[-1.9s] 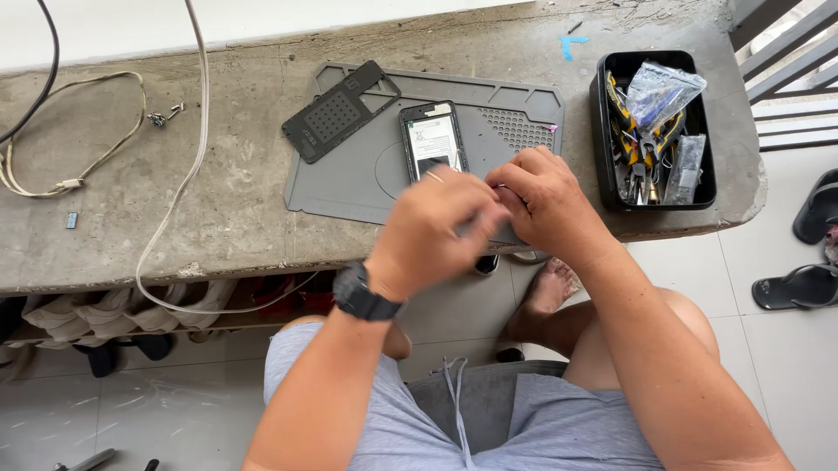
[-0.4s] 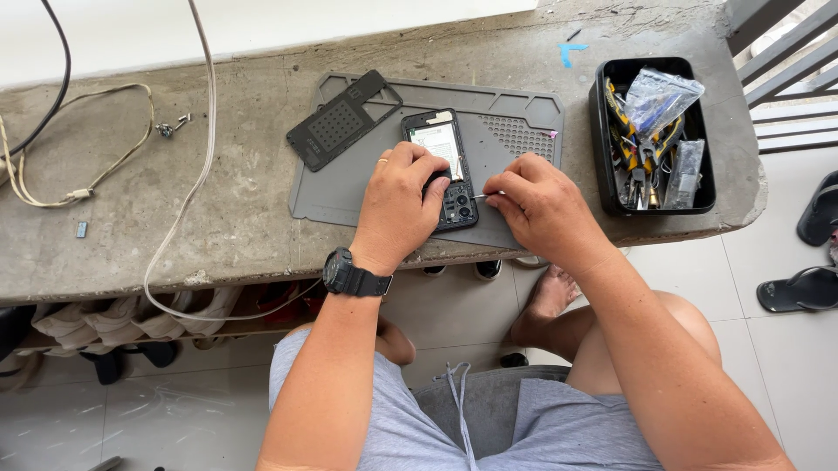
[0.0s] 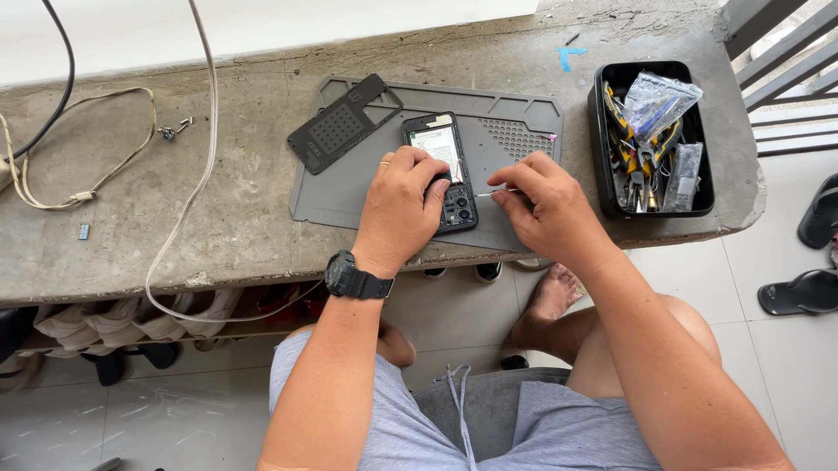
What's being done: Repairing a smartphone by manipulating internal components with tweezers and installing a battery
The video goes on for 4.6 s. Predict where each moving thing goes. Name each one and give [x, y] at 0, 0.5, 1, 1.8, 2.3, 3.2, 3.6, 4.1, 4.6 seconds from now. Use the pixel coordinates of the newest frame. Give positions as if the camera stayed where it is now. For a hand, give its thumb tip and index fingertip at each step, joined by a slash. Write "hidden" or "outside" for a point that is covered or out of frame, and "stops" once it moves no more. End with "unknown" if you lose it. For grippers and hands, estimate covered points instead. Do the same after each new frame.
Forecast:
metal tweezers: [498, 192] [500, 200] [506, 210] [491, 196] [482, 199] [475, 212] [469, 209] [486, 195] [504, 195]
left hand: [444, 180]/[445, 171] [486, 199]/[493, 198] [481, 206]/[490, 206] [368, 159]/[380, 158] [471, 200]/[479, 193] [344, 156]/[354, 157] [450, 208]/[460, 203] [385, 179]/[400, 181] [450, 128]/[417, 162]
right hand: [496, 192]/[491, 182] [504, 198]/[498, 197] [498, 208]/[494, 202] [499, 198]/[492, 200] [491, 196]/[477, 197] [484, 218]/[464, 206] [473, 212]/[470, 213] [493, 200]/[468, 186] [512, 192]/[499, 195]

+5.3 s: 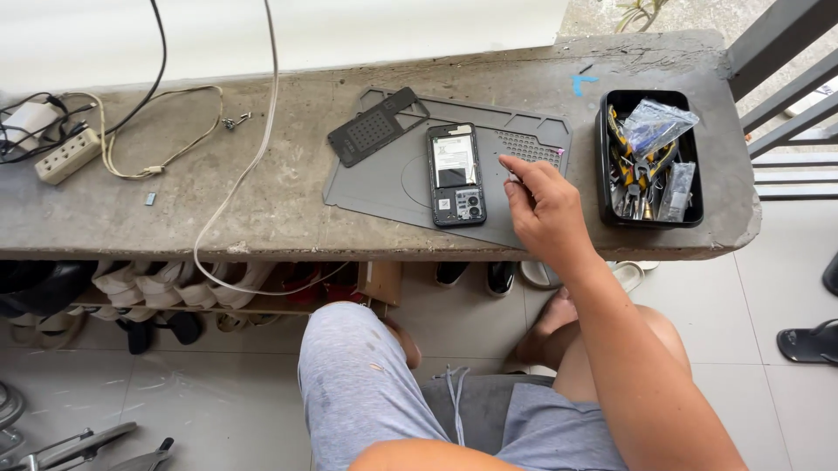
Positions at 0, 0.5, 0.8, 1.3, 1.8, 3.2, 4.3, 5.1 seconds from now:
metal tweezers: [517, 182] [508, 191] [504, 196] [508, 183] [504, 189] [497, 201] [504, 200] [496, 197]
left hand: [636, 345]/[633, 346] [516, 207]/[513, 205] [458, 199]/[449, 150] [615, 392]/[657, 345] [445, 193]/[432, 160] [486, 222]/[463, 179] stops
right hand: [513, 182]/[503, 158] [504, 201]/[499, 187] [505, 201]/[500, 188] [511, 187]/[507, 175] [506, 193]/[499, 183] [505, 201]/[496, 196] stops

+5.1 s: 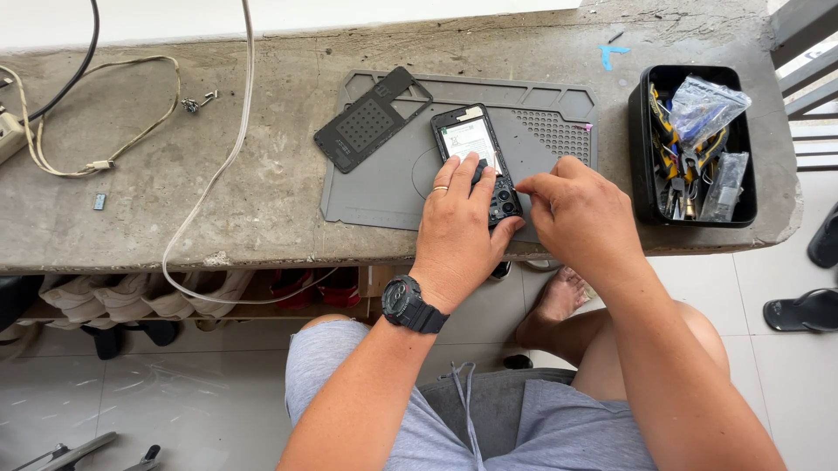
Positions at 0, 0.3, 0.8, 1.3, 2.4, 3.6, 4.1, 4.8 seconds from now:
opened black smartphone: [478, 160] [478, 160] [477, 160] [477, 160] [478, 177] stops
left hand: [518, 224]/[488, 175] [518, 224]/[488, 175] [518, 224]/[487, 174] [518, 223]/[488, 175] [492, 235]/[475, 167] stops

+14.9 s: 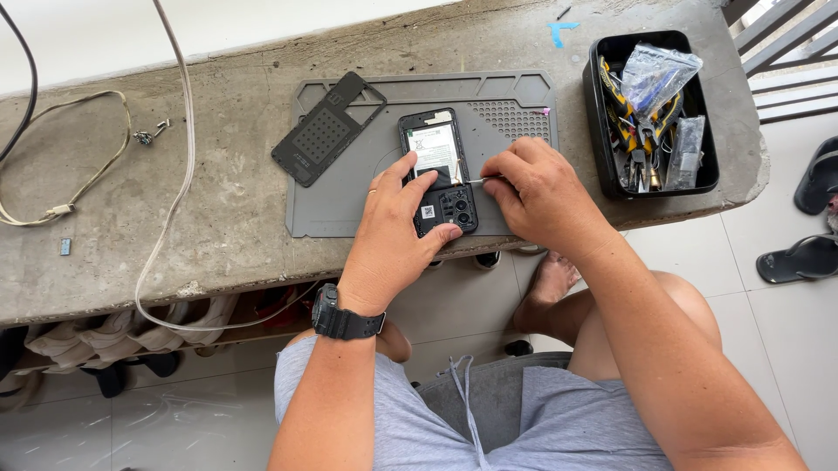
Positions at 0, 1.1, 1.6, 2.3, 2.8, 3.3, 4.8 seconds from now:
left hand: [460, 232]/[434, 178] [460, 232]/[434, 178] [460, 232]/[434, 178] [460, 232]/[434, 177] [460, 231]/[434, 177] [459, 233]/[436, 176] [448, 195]/[433, 161]

